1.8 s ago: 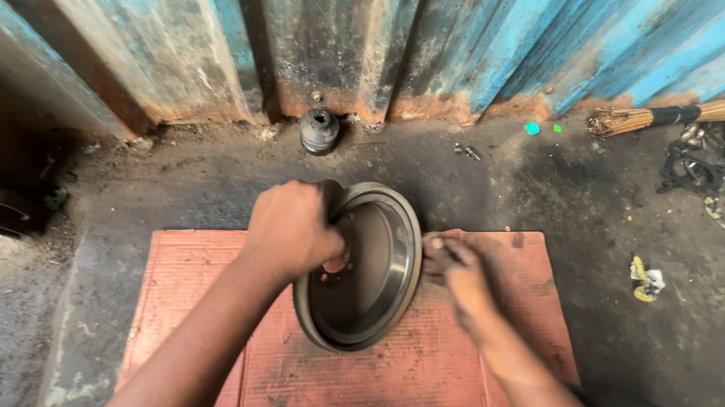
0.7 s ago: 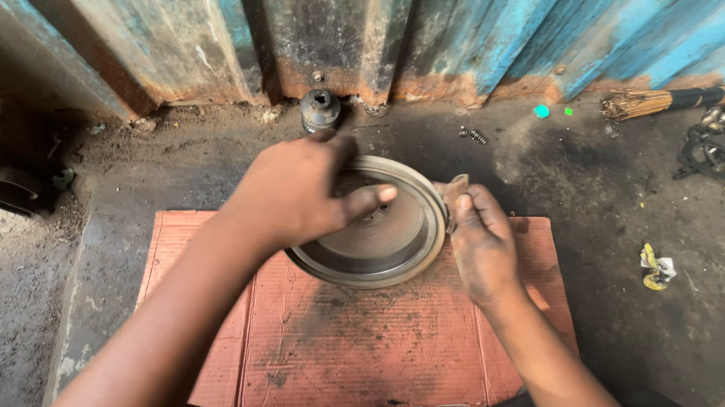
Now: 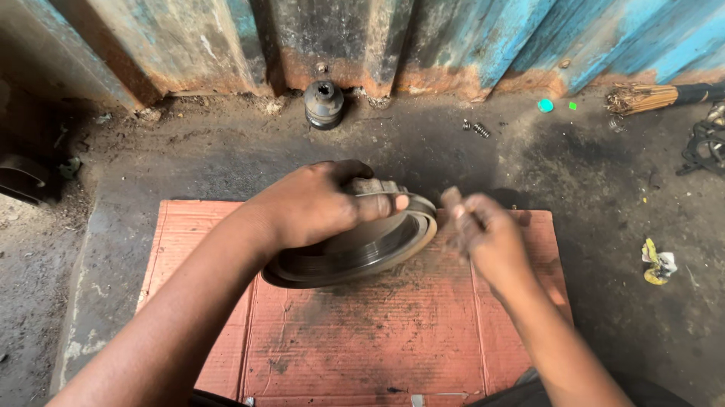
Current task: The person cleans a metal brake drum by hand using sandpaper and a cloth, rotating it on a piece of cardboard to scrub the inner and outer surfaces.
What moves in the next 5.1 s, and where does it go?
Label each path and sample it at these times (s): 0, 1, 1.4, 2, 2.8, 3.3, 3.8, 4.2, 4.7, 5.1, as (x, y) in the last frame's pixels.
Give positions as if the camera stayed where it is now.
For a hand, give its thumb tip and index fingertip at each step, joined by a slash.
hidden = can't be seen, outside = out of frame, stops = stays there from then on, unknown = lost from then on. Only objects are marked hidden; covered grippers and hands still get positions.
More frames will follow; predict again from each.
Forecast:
small brown sandpaper piece: (452, 203) hidden hidden (412, 235) (413, 237) (411, 239) (362, 291) (352, 293) (378, 278) (381, 281)
left hand: (403, 202)/(381, 191) (407, 181)/(343, 189) (397, 170)/(340, 191) (399, 167)/(343, 195) (400, 169)/(344, 194) (397, 168)/(342, 197) (395, 167)/(341, 190) (390, 171)/(332, 203) (392, 172)/(336, 197) (381, 145)/(330, 176)
right hand: (450, 213)/(443, 220) (373, 270)/(376, 263) (376, 268)/(376, 266) (402, 238)/(400, 234) (401, 245)/(401, 247) (407, 244)/(404, 239) (365, 269)/(367, 269) (357, 280)/(358, 275) (370, 274)/(368, 271) (370, 269)/(368, 274)

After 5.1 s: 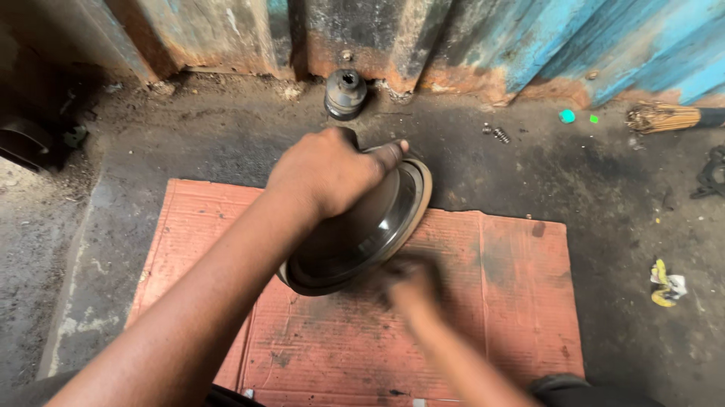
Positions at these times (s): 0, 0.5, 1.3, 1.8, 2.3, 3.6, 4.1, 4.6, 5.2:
round metal brake drum: (355, 223) (361, 222) (357, 222) (353, 216) (345, 221) (396, 222) (405, 227) (399, 230) (391, 225)
small brown sandpaper piece: (383, 277) (415, 251) (401, 257) (428, 218) (473, 206) (520, 182) (463, 254) (414, 259) (417, 263)
left hand: (403, 140)/(344, 168) (412, 150)/(354, 167) (414, 161)/(352, 170) (379, 171)/(352, 170) (384, 169)/(356, 172) (420, 164)/(371, 136) (452, 211)/(411, 167) (450, 217)/(406, 173) (432, 191)/(388, 157)
right hand: (372, 265)/(370, 270) (409, 239)/(404, 244) (388, 257)/(393, 260) (434, 208)/(427, 219) (485, 201)/(468, 206) (537, 182)/(510, 186) (456, 258)/(463, 266) (411, 260)/(416, 253) (419, 260)/(419, 258)

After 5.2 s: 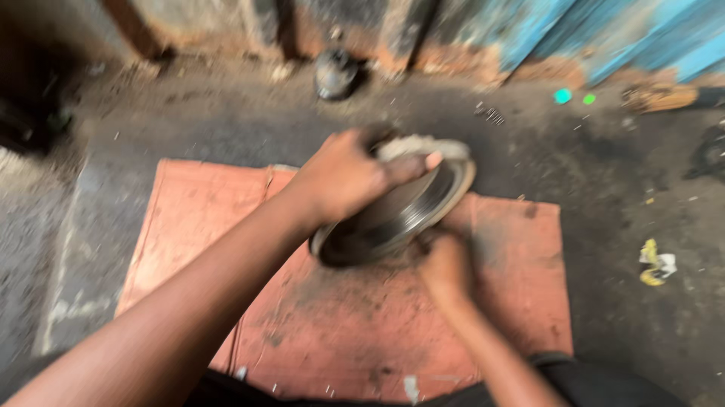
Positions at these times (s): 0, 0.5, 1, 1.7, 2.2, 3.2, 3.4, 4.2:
small brown sandpaper piece: (417, 246) (412, 241) (415, 242) (446, 222) (412, 249) (423, 241) (396, 255) (435, 217)
left hand: (434, 166)/(390, 136) (437, 157)/(393, 127) (435, 158)/(399, 134) (436, 160)/(402, 145) (433, 152)/(398, 137) (437, 150)/(397, 132) (436, 144)/(396, 126) (429, 142)/(391, 136)
right hand: (419, 243)/(419, 242) (409, 239)/(415, 238) (412, 237)/(417, 230) (442, 220)/(446, 217) (410, 241)/(415, 244) (416, 231)/(415, 233) (398, 242)/(403, 240) (436, 218)/(437, 216)

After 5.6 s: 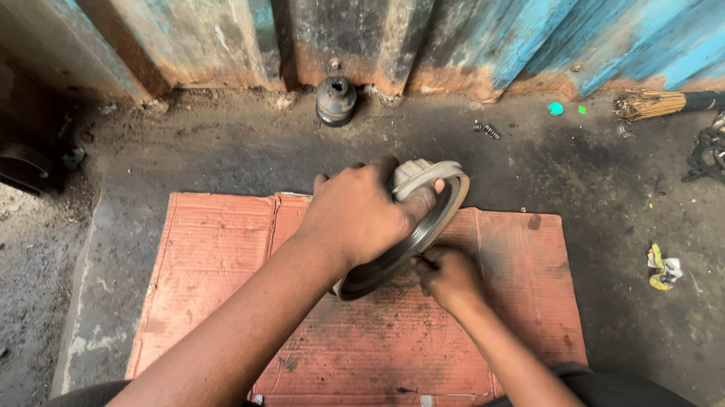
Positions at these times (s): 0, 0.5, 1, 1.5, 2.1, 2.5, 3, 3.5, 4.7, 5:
small brown sandpaper piece: (417, 263) (409, 272) (401, 279) (409, 275) (453, 227) (450, 233) (445, 236) (409, 274) (396, 280) (488, 208)
right hand: (412, 261)/(414, 265) (404, 266)/(405, 259) (400, 269)/(403, 263) (407, 269)/(411, 261) (450, 232)/(450, 225) (440, 230)/(439, 223) (442, 235)/(435, 236) (426, 250)/(427, 246) (408, 267)/(413, 266) (492, 206)/(486, 214)

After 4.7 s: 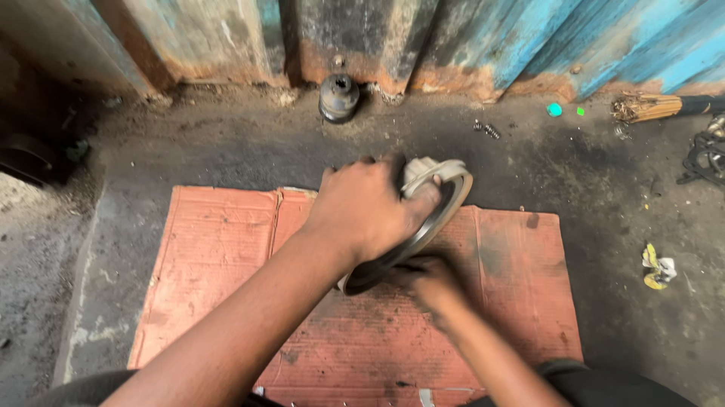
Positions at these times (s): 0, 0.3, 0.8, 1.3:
round metal brake drum: (406, 226) (396, 220) (412, 219) (392, 219)
small brown sandpaper piece: (395, 275) (486, 204) (502, 197) (506, 170)
left hand: (437, 189)/(398, 169) (434, 189)/(391, 169) (398, 227)/(414, 170) (436, 192)/(412, 164)
right hand: (407, 262)/(412, 261) (490, 202)/(484, 210) (503, 207)/(487, 192) (511, 179)/(497, 182)

